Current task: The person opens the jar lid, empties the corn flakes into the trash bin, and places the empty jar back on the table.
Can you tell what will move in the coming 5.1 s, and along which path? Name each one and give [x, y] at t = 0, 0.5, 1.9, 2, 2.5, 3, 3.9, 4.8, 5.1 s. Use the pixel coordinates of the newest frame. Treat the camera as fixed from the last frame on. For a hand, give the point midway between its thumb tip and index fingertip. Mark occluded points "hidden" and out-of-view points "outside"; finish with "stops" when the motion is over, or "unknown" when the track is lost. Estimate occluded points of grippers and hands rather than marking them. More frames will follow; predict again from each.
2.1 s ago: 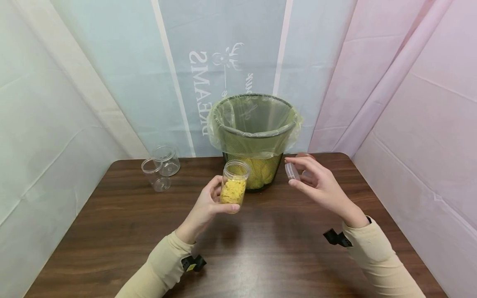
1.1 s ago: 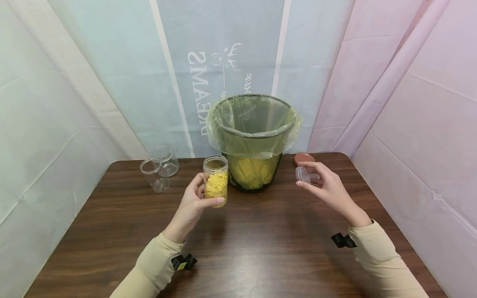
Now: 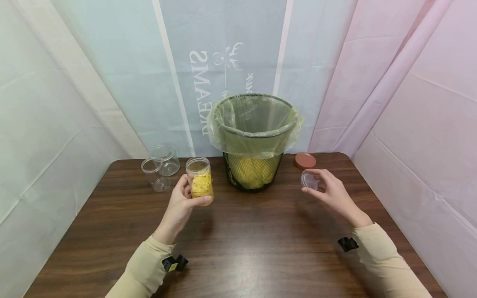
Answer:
tall clear plastic jar: [200, 181] [195, 182] [184, 182] [184, 182] [182, 181] [181, 181] [182, 180] [187, 171] [190, 166]
small clear plastic lid: [310, 181] [313, 185] [317, 189] stops
left hand: [207, 189] [201, 189] [191, 188] [190, 187] [189, 186] [188, 186] [189, 186] [195, 174] [199, 170]
right hand: [310, 182] [315, 184] [320, 190] [320, 189] [319, 189] [319, 190] [318, 190] [322, 169] [319, 156]

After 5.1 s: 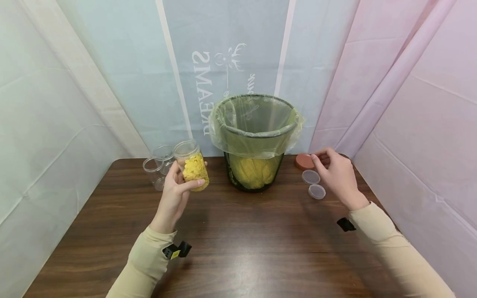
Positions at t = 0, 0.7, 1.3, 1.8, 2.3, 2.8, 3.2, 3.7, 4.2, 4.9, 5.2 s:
tall clear plastic jar: [192, 166] [197, 159] [200, 155] [205, 149] [212, 136] [213, 126] [215, 122] [218, 118] [219, 112] [221, 109] [222, 109]
left hand: [200, 170] [204, 164] [207, 162] [210, 157] [216, 144] [215, 131] [210, 128] [213, 120] [210, 112] [211, 109] [211, 108]
right hand: [319, 157] [309, 129] [300, 119] stops

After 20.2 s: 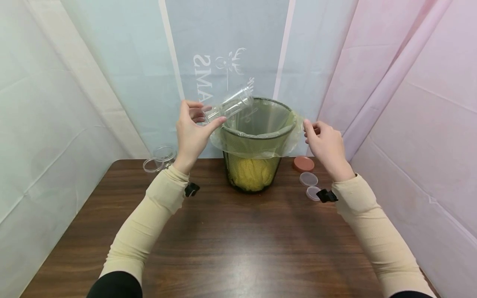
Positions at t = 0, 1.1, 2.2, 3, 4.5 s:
tall clear plastic jar: [230, 105] [210, 117] [199, 132] [195, 148] [178, 173]
left hand: [216, 111] [210, 122] [202, 139] [201, 155] [183, 179]
right hand: [309, 125] [312, 140] [307, 157] [302, 169] [299, 185]

